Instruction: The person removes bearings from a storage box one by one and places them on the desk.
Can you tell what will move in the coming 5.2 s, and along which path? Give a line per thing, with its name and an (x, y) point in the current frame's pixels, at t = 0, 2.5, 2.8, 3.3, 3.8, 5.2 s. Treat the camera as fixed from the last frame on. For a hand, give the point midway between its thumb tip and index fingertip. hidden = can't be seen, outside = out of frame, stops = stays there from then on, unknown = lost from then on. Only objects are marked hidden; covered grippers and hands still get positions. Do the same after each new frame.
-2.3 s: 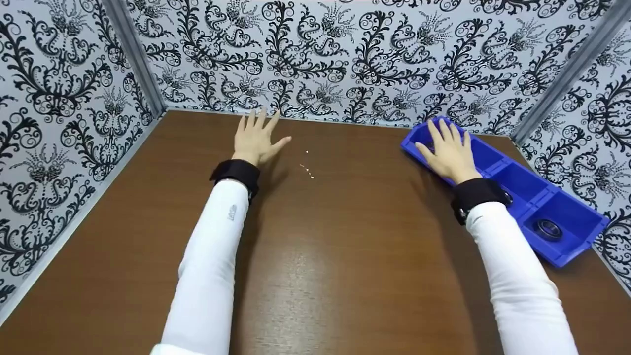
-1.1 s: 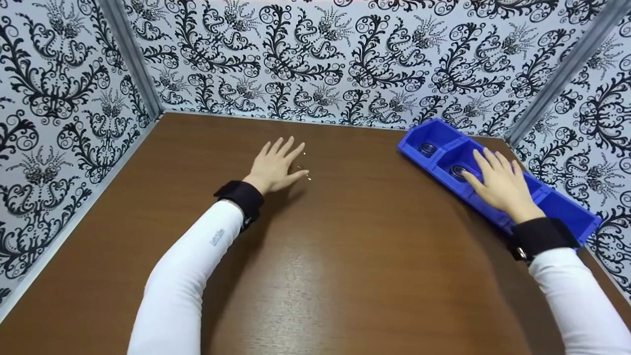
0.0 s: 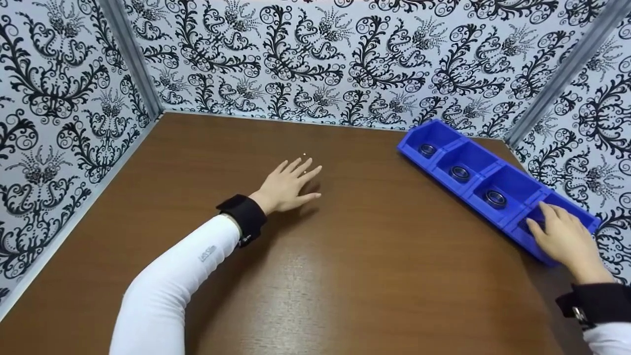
blue four-compartment storage box: (490, 181) hidden hidden hidden (488, 183) (470, 183)

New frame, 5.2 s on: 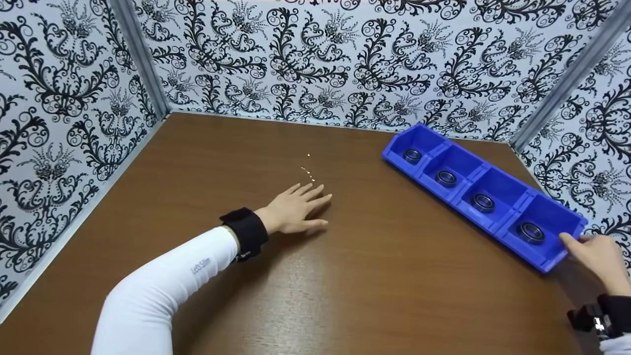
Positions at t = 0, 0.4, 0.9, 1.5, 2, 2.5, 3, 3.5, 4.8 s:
blue four-compartment storage box: (474, 186) (469, 187) (462, 186) (451, 187) (445, 188) (441, 189) (436, 191) (430, 193) (415, 199)
right hand: (573, 248) (566, 243) (559, 242) (550, 235) (546, 233) (542, 233) (538, 233) (534, 233) (519, 233)

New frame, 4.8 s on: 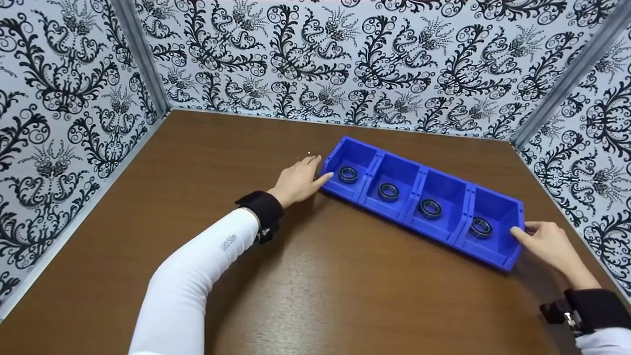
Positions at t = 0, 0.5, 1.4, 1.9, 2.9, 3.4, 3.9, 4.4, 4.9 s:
blue four-compartment storage box: (415, 196) (407, 199) (396, 202) (391, 202) (378, 198) (371, 194) (363, 190) (356, 187) (351, 184)
left hand: (328, 167) (321, 165) (314, 172) (308, 174) (292, 177) (285, 177) (277, 175) (272, 174) (269, 171)
right hand: (519, 230) (510, 230) (498, 229) (493, 227) (477, 215) (467, 206) (457, 202) (448, 197) (443, 194)

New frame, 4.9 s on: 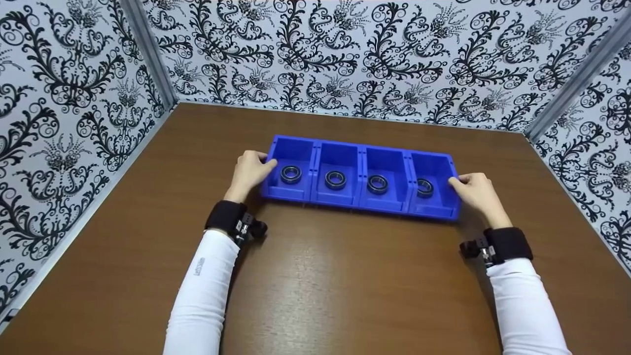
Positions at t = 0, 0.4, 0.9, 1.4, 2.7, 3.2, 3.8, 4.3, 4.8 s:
left hand: (276, 164) (272, 165) (269, 163) (264, 164) (260, 170) stops
right hand: (454, 188) (449, 185) (446, 185) (442, 186) (440, 180) (429, 178) (414, 184) (411, 189) (409, 191)

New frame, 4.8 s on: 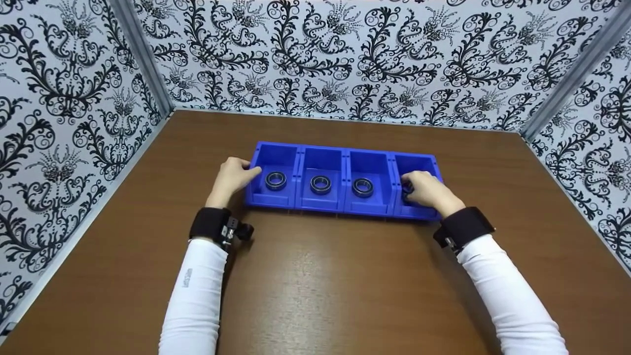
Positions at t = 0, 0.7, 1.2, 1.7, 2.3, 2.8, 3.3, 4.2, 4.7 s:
black and silver ball bearing: (409, 190) (409, 188) (409, 188) (409, 186) (410, 184) (410, 180) (411, 177) (413, 172) (416, 169)
right hand: (407, 194) (405, 193) (405, 194) (404, 194) (406, 189) (407, 188) (408, 183) (410, 178) (412, 175)

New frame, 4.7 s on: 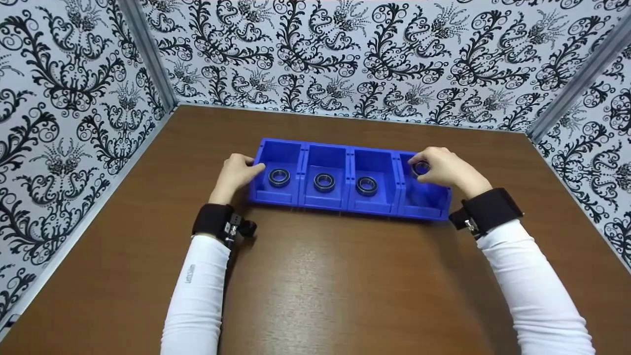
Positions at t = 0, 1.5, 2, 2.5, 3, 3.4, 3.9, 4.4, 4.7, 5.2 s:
black and silver ball bearing: (421, 169) (426, 172) (429, 175) (432, 181) (436, 188) (436, 193) (438, 202) (439, 209) (439, 214) (441, 224)
right hand: (416, 174) (420, 177) (422, 180) (425, 186) (429, 193) (428, 198) (429, 206) (429, 215) (430, 221) (433, 232)

